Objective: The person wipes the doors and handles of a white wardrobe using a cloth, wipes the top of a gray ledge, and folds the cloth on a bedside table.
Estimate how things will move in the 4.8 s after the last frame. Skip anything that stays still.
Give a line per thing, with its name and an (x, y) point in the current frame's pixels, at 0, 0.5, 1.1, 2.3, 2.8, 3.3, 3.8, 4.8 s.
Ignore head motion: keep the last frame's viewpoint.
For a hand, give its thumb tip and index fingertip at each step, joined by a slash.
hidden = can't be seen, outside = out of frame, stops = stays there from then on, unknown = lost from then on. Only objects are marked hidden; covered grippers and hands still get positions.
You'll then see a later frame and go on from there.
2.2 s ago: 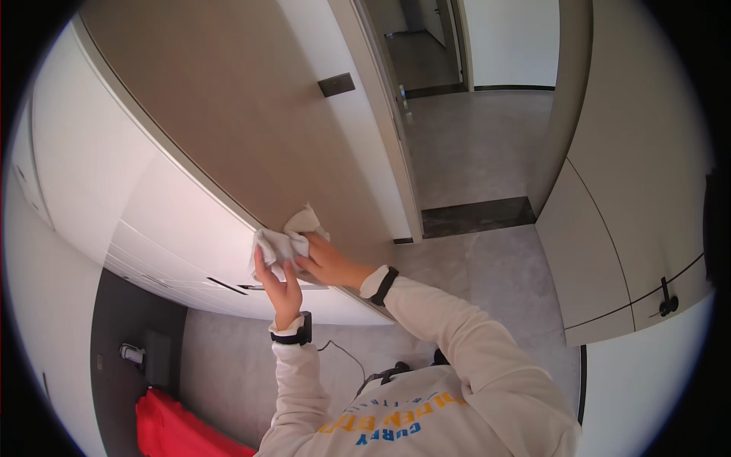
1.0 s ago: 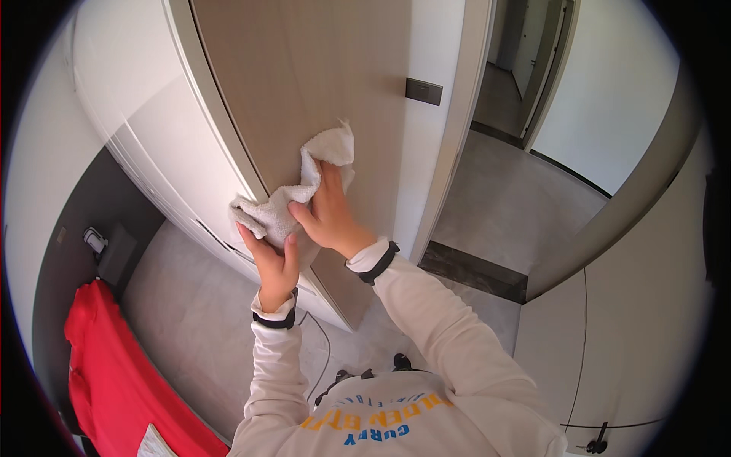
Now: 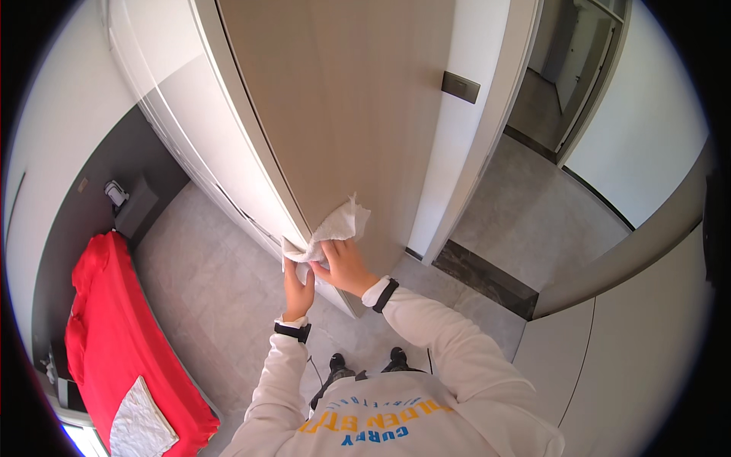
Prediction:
light gray cleaning cloth: (324, 234) (301, 188) (323, 226) (315, 231) (283, 189) (303, 189) (299, 207) (248, 140)
left hand: (311, 269)/(290, 245) (292, 232)/(268, 195) (312, 253)/(295, 219) (287, 230)/(285, 223) (270, 201)/(243, 172) (297, 202)/(274, 167) (288, 207)/(271, 169) (244, 137)/(229, 97)
right hand: (314, 263)/(319, 235) (291, 215)/(301, 172) (320, 235)/(353, 200) (325, 241)/(328, 203) (295, 224)/(301, 186) (304, 201)/(353, 176) (319, 221)/(348, 195) (268, 146)/(267, 104)

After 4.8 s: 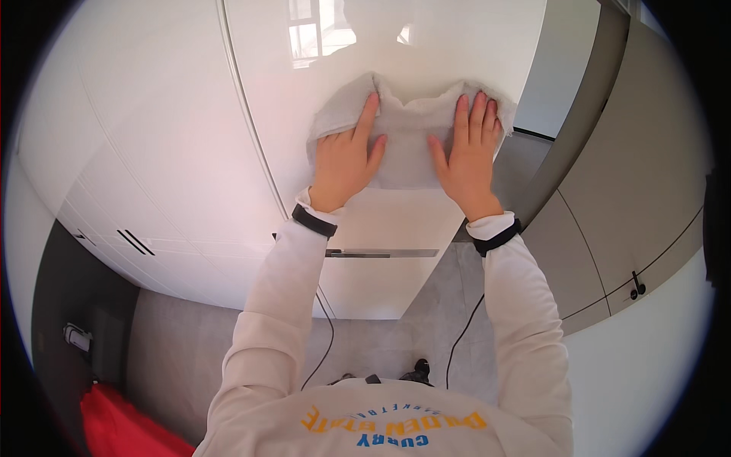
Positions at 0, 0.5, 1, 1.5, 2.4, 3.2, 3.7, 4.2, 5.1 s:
light gray cleaning cloth: (409, 137) (403, 197) (432, 171) (432, 195) (336, 174) (420, 219) (414, 236) (387, 185) (300, 198)
left hand: (379, 140)/(369, 95) (379, 205)/(373, 171) (425, 184)/(419, 148) (422, 221)/(433, 187) (316, 195)/(304, 158) (406, 239)/(423, 213) (405, 255)/(424, 229) (356, 193)/(350, 156) (286, 225)/(275, 193)
right hand: (431, 138)/(463, 98) (421, 204)/(446, 171) (454, 166)/(485, 143) (455, 205)/(461, 191) (350, 167)/(377, 129) (441, 226)/(454, 211) (428, 245)/(441, 229) (413, 179)/(447, 159) (307, 198)/(318, 170)

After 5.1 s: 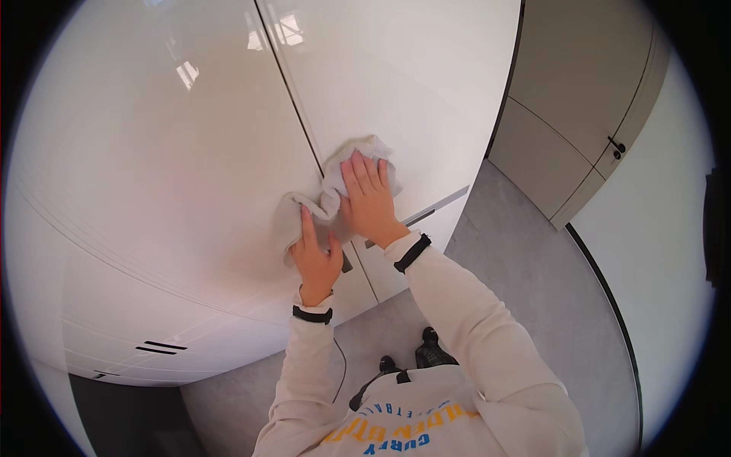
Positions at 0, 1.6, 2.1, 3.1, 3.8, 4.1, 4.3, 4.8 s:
light gray cleaning cloth: (333, 200) (437, 171) (430, 206) (326, 189) (271, 241) (366, 190) (419, 189) (402, 226)
left hand: (329, 235)/(304, 208) (395, 195)/(388, 172) (422, 212)/(426, 202) (289, 233)/(262, 214) (262, 272)/(229, 257) (339, 233)/(322, 199) (396, 225)/(399, 190) (389, 253)/(396, 223)
right hand: (339, 196)/(343, 162) (450, 151)/(465, 131) (444, 204)/(450, 193) (332, 172)/(360, 127) (279, 234)/(279, 204) (388, 167)/(411, 137) (447, 169)/(472, 154) (415, 224)/(427, 218)

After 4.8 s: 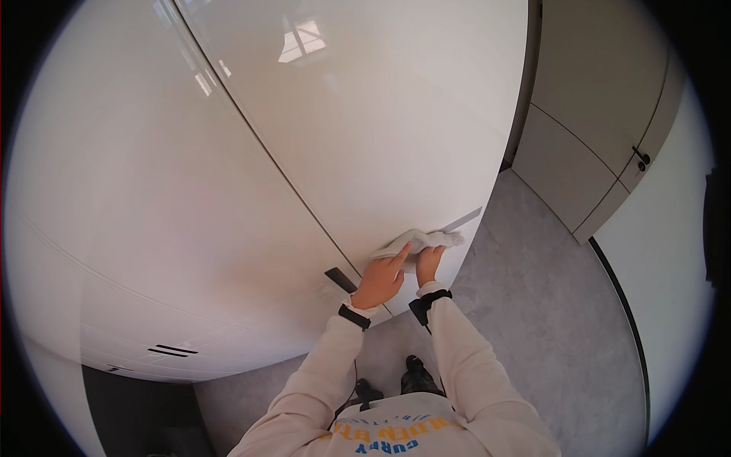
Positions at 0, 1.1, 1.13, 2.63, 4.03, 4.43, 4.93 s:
light gray cleaning cloth: (418, 243) (266, 285) (268, 283) (256, 230) (287, 274) (197, 276) (282, 254)
left hand: (402, 273)/(410, 243) (245, 317)/(225, 293) (246, 316)/(227, 292) (231, 270)/(201, 237) (257, 310)/(236, 283) (187, 305)/(155, 291) (258, 290)/(235, 262)
right hand: (432, 241)/(445, 234) (290, 275)/(298, 244) (293, 274)/(300, 243) (286, 198)/(312, 151) (324, 254)/(344, 228) (215, 265)/(205, 232) (304, 240)/(328, 202)

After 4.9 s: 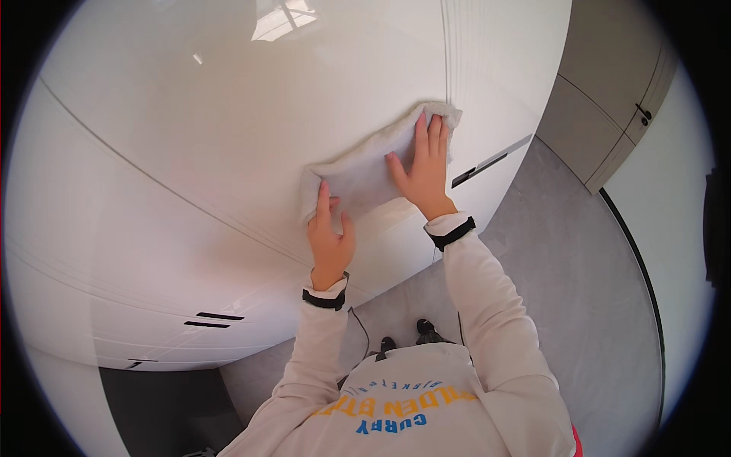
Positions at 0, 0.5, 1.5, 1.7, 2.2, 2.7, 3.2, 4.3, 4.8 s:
light gray cleaning cloth: (372, 169) (446, 173) (430, 200) (433, 195) (463, 173) (495, 143) (508, 122) (517, 100) (513, 102)
left hand: (342, 213)/(321, 181) (427, 203)/(431, 169) (414, 234)/(414, 201) (418, 229)/(418, 196) (457, 197)/(456, 165) (490, 165)/(486, 134) (498, 148)/(494, 117) (510, 122)/(504, 89) (523, 115)/(516, 86)
right hand: (390, 157)/(420, 116) (460, 158)/(487, 146) (448, 187)/(468, 179) (452, 186)/(473, 177) (471, 167)/(494, 159) (500, 137)/(521, 129) (520, 105)/(532, 95) (522, 97)/(526, 71) (510, 102)/(505, 82)

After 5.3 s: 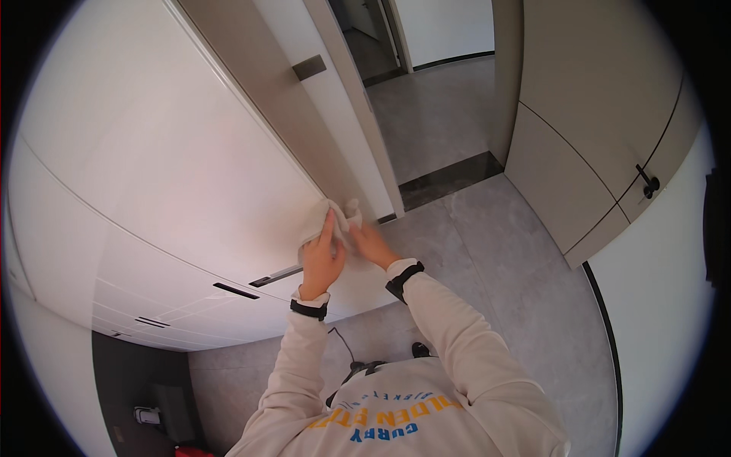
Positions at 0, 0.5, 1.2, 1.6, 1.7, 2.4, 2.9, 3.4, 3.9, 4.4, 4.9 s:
light gray cleaning cloth: (333, 222) (300, 220) (218, 244) (218, 266) (219, 266) (318, 258) (284, 271) (182, 284) (191, 299) (187, 287) (159, 303)
left hand: (339, 242)/(331, 210) (288, 238)/(268, 208) (215, 266)/(191, 251) (216, 287)/(196, 275) (218, 288)/(197, 275) (291, 279)/(292, 265) (261, 292)/(260, 278) (180, 297)/(162, 284) (192, 313)/(175, 302) (186, 299)/(168, 283) (157, 314)/(140, 306)
right hand: (347, 228)/(346, 217) (312, 211)/(329, 173) (220, 230)/(218, 199) (219, 262)/(204, 243) (224, 261)/(209, 242) (349, 242)/(374, 223) (305, 263)/(329, 245) (189, 275)/(181, 256) (204, 298)/(192, 282) (202, 289)/(193, 269) (172, 298)/(159, 287)

